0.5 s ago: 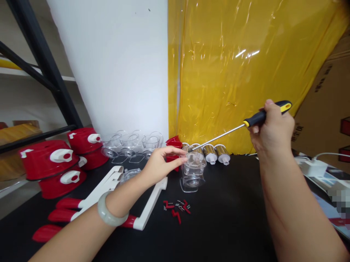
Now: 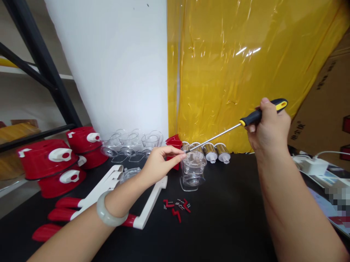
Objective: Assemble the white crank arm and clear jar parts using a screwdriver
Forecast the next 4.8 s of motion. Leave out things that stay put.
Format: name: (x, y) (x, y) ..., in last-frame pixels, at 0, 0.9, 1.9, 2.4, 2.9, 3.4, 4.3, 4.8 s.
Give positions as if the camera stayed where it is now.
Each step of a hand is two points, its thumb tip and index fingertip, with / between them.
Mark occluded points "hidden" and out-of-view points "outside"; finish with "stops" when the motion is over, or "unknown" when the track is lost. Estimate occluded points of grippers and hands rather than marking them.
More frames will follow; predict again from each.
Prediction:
black and yellow screwdriver: (244, 122) (261, 119) (256, 123) (257, 124) (261, 123) (265, 122) (255, 126) (252, 128)
left hand: (185, 156)/(185, 155) (194, 171)/(189, 147) (197, 190)/(189, 157) (199, 192)/(190, 157) (198, 189)/(193, 156) (200, 192)/(198, 158) (199, 193)/(199, 159) (198, 195)/(204, 163)
right hand: (263, 99)/(265, 108) (285, 97)/(284, 105) (282, 92)/(286, 98) (283, 92)/(282, 98) unknown

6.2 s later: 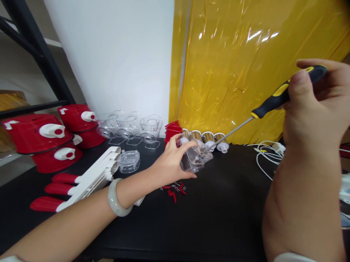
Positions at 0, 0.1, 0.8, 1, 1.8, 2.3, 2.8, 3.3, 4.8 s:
black and yellow screwdriver: (258, 113) (255, 111) (259, 114) (259, 112) (257, 112) (257, 112) (255, 120) (256, 145) (237, 154)
clear plastic jar housing: (195, 156) (195, 156) (195, 157) (196, 157) (196, 157) (195, 155) (192, 157) (190, 159) (189, 163)
left hand: (196, 178)/(197, 146) (196, 179)/(198, 145) (195, 179)/(199, 146) (195, 179)/(198, 146) (195, 179)/(198, 146) (194, 177)/(197, 145) (187, 175)/(196, 147) (182, 171)/(198, 150) (181, 169)/(195, 152)
right hand: (292, 80)/(300, 61) (289, 83)/(320, 49) (307, 83)/(312, 58) (336, 67)/(315, 57) (301, 81)/(314, 53) (300, 84)/(314, 55) (292, 96)/(309, 76) (290, 135)/(289, 131) (258, 143)/(251, 149)

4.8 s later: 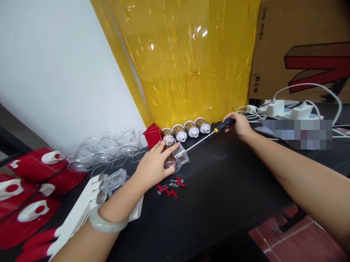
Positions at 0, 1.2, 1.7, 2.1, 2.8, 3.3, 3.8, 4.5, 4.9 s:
right hand: (229, 110)/(226, 119) (226, 110)/(228, 117) (226, 111)/(229, 119) (223, 114)/(223, 118) (230, 109)/(224, 118) (228, 110)/(225, 118) (228, 112)/(225, 120) (231, 116)/(225, 117) (229, 119)/(226, 120)

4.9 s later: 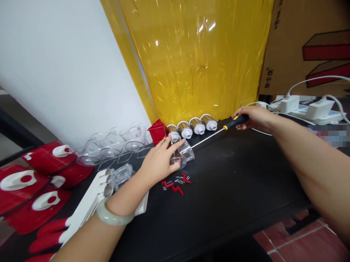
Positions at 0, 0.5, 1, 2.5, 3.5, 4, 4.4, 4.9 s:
right hand: (238, 115)/(235, 116) (236, 115)/(236, 116) (236, 115)/(233, 118) (235, 118)/(237, 122) (233, 119)/(233, 124) (230, 120)/(229, 120) (231, 119)/(232, 121) (230, 119)/(231, 124)

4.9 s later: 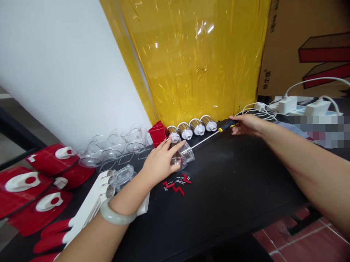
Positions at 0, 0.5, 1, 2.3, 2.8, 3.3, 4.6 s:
black and yellow screwdriver: (222, 130) (223, 130) (223, 130) (236, 119) (231, 127) (223, 135) (220, 138)
clear plastic jar housing: (183, 155) (183, 156) (183, 155) (182, 144) (180, 144) hidden (179, 145)
left hand: (177, 164)/(184, 142) (177, 164)/(184, 142) (177, 164)/(184, 142) (176, 155)/(176, 129) (178, 150)/(167, 127) unknown

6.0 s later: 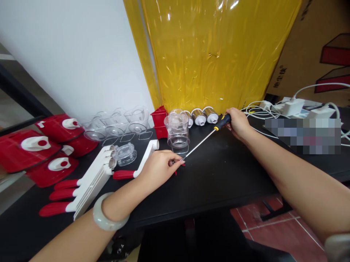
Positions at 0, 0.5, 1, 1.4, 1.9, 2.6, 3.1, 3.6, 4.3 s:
right hand: (225, 110)/(228, 114) (227, 110)/(229, 114) (226, 109)/(229, 114) (228, 108)/(231, 113) (226, 108)/(229, 114) (227, 105)/(230, 113) (231, 104)/(234, 111) stops

